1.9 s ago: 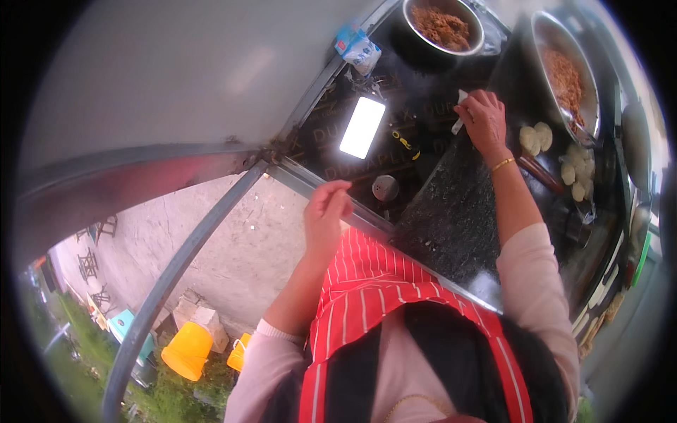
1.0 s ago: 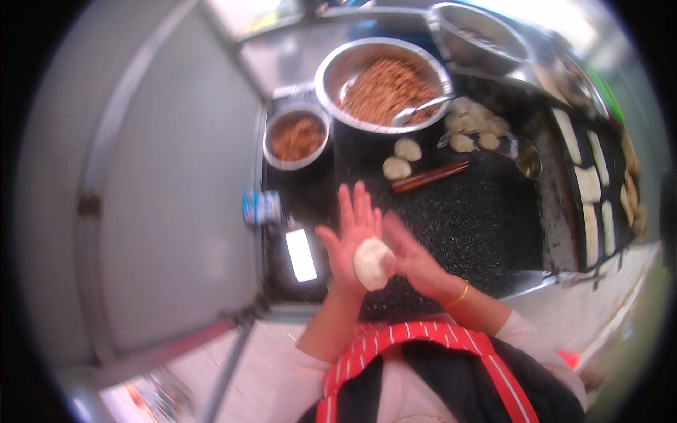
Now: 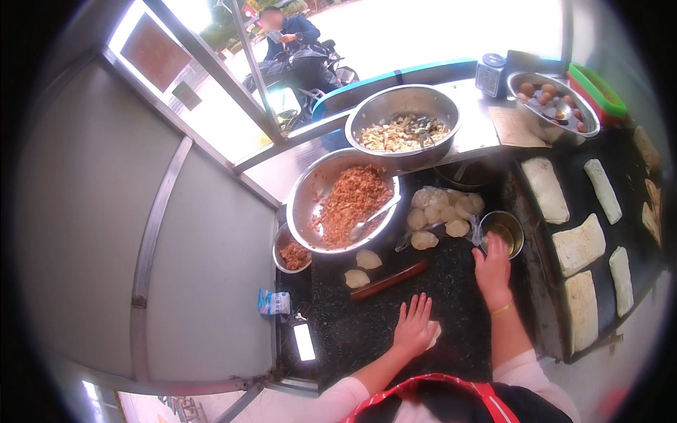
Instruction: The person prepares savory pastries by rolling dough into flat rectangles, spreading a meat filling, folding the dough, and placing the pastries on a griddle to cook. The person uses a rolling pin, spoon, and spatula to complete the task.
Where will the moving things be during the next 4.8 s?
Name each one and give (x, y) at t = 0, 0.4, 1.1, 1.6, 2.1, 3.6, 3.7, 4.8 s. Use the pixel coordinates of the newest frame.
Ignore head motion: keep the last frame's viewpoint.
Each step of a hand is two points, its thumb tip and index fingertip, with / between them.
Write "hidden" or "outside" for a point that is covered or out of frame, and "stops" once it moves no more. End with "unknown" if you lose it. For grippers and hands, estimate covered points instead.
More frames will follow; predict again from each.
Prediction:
large piece of white dough: (432, 334) (434, 334) (434, 336) (435, 335) (435, 334) hidden hidden (413, 344)
left hand: (436, 324)/(428, 299) (448, 333)/(442, 306) (449, 338)/(446, 309) stops
right hand: (476, 252)/(489, 234) (463, 259)/(485, 234) (463, 256)/(482, 238) (463, 254)/(482, 237) (462, 254)/(481, 236) (461, 255)/(478, 237) (461, 255)/(478, 237) (475, 253)/(472, 252)

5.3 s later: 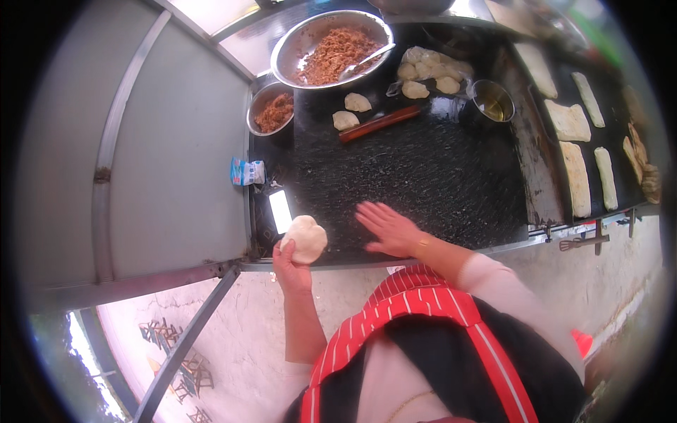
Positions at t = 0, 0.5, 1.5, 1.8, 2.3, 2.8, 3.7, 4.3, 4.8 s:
large piece of white dough: (305, 239) (371, 204) (404, 210) (397, 205) (400, 192) (399, 192) (403, 202) stops
left hand: (289, 242)/(284, 235) (363, 202)/(354, 189) (412, 219)/(400, 184) (404, 210)/(396, 181) (398, 215)/(394, 190) (393, 213)/(393, 189) (359, 164)/(345, 137) (350, 137)/(393, 115) (334, 133)/(386, 108)
right hand: (373, 243)/(367, 208) (368, 224)/(369, 190) (406, 219)/(401, 190) (403, 217)/(400, 188) (409, 223)/(404, 194) (412, 219)/(406, 197) (464, 158)/(464, 159) (407, 197)/(386, 163) (437, 198)/(422, 172)

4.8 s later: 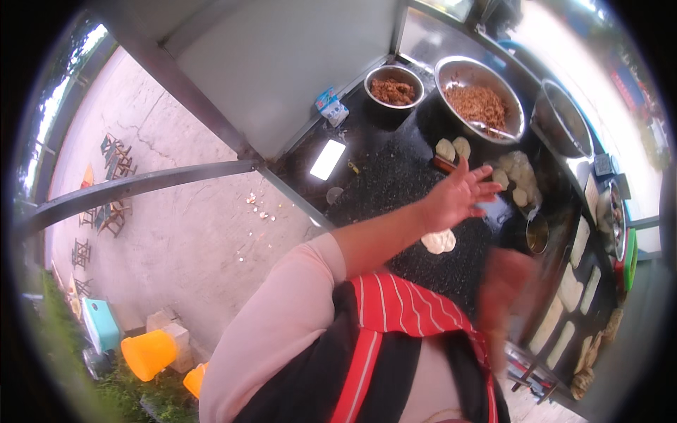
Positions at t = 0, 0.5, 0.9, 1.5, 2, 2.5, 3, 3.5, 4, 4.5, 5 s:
large piece of white dough: (438, 240) (438, 240) (431, 237) (433, 235) (433, 237) (422, 235) (418, 236) (423, 238) (432, 232) stops
brown wooden rolling pin: (449, 167) (449, 167) (449, 167) (449, 167) (449, 167) (449, 167) (449, 167) (446, 192) (428, 224) (419, 241) (418, 231)
left hand: (460, 157)/(491, 175) (422, 180)/(432, 188) (416, 248)/(429, 228) (416, 224)/(419, 219) (413, 240)/(428, 227) (392, 237)/(408, 229) (422, 255)/(439, 230) (420, 262)/(440, 236) (409, 225)/(421, 193) (408, 223)/(417, 198) (412, 215)/(421, 191)
right hand: (477, 254)/(488, 231) (506, 266)/(511, 254) (410, 259)/(434, 240) (441, 249)/(446, 247) (411, 246)/(433, 226) (407, 264)/(425, 239) (442, 186)/(460, 170) (450, 206)/(455, 194) (439, 251)/(443, 237) (437, 240)/(454, 228) (439, 231)/(453, 217)

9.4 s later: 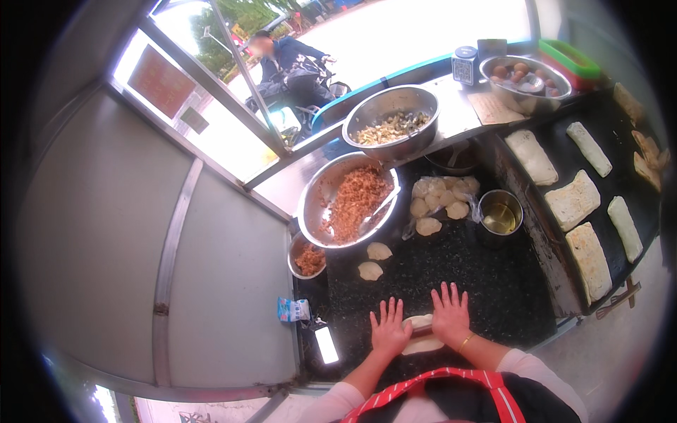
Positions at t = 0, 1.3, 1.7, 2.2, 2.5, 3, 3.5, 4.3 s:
brown wooden rolling pin: (421, 332) (420, 332) (421, 333) (421, 333) (422, 332) (424, 337) (408, 340) (436, 341)
right hand: (436, 311)/(435, 291) (436, 313)/(435, 293) (436, 314)/(434, 294) (436, 313)/(434, 294) (437, 313)/(436, 293) (476, 166)/(487, 105) (419, 351)/(408, 315) (439, 362)/(448, 343)

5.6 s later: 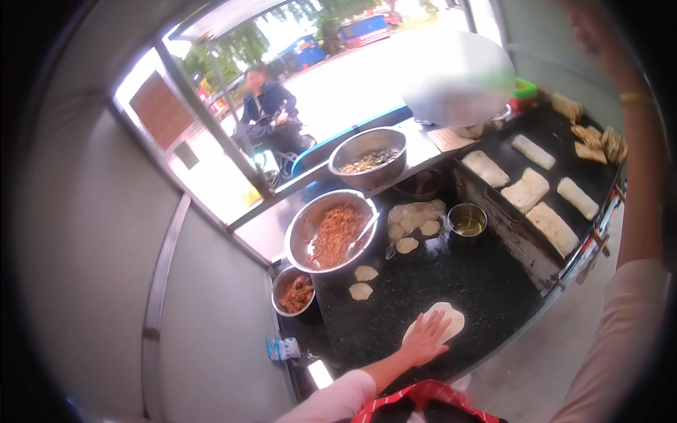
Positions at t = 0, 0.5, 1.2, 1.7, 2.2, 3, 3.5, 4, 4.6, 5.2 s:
brown wooden rolling pin: hidden (461, 293) (449, 334) (460, 309) (415, 354) (437, 337) (445, 334) (464, 302) (415, 356) (411, 341)
right hand: (587, 40)/(577, 27) (467, 321)/(474, 302) (462, 348)/(462, 330) (473, 326)/(476, 310) (424, 372)/(431, 355) (442, 357)/(451, 340) (453, 354)/(458, 336) (474, 320)/(476, 305) (426, 371)/(427, 352) (430, 356)/(424, 337)

